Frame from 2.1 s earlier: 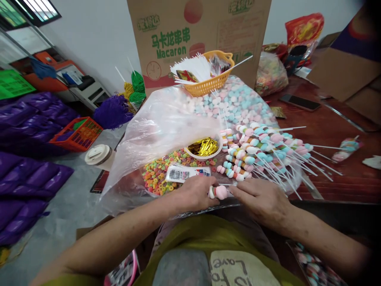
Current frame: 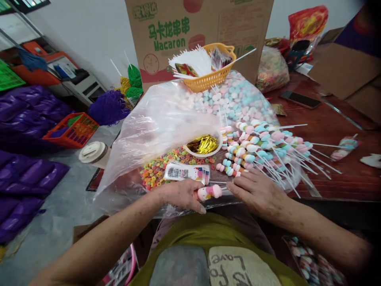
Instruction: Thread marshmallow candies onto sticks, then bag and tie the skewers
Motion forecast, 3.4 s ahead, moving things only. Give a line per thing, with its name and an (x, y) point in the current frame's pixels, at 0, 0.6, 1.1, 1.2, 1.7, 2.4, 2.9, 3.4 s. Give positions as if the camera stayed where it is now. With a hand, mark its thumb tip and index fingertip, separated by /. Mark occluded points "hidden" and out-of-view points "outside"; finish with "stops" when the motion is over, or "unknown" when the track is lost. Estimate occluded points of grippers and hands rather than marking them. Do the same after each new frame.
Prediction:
pastel marshmallow skewer: (210, 192) (203, 202) (203, 200) (204, 201) (196, 209) (200, 198) (205, 199) (193, 204)
clear printed candy bag: (205, 193) (202, 202) (204, 199) (204, 201) (199, 207) (199, 197) (203, 197) (185, 213)
left hand: (205, 212)/(203, 202) (203, 233)/(216, 221) (203, 217)/(204, 203) (208, 217)/(210, 207) (204, 202)/(201, 211) (198, 193)/(198, 200) (209, 202)/(212, 215) (204, 207)/(201, 215)
right hand: (235, 192)/(226, 192) (230, 193)/(222, 191) (225, 197)/(221, 202) (222, 200)/(215, 201) (219, 192)/(201, 176) (203, 186)/(205, 191) (199, 193)/(206, 196) (208, 200)/(202, 200)

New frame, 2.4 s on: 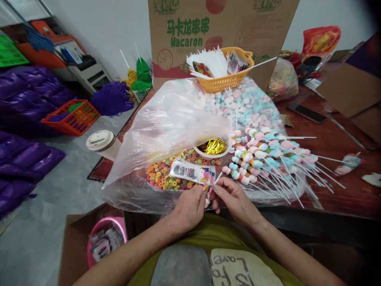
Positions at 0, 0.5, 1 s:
pastel marshmallow skewer: (208, 197) (214, 199) (201, 203)
clear printed candy bag: (208, 196) (212, 196) (192, 211)
left hand: (206, 192)/(205, 200) (219, 202)/(220, 216) (213, 206)/(209, 214)
right hand: (213, 186)/(214, 191) (209, 193)/(214, 195) (216, 201)/(209, 199)

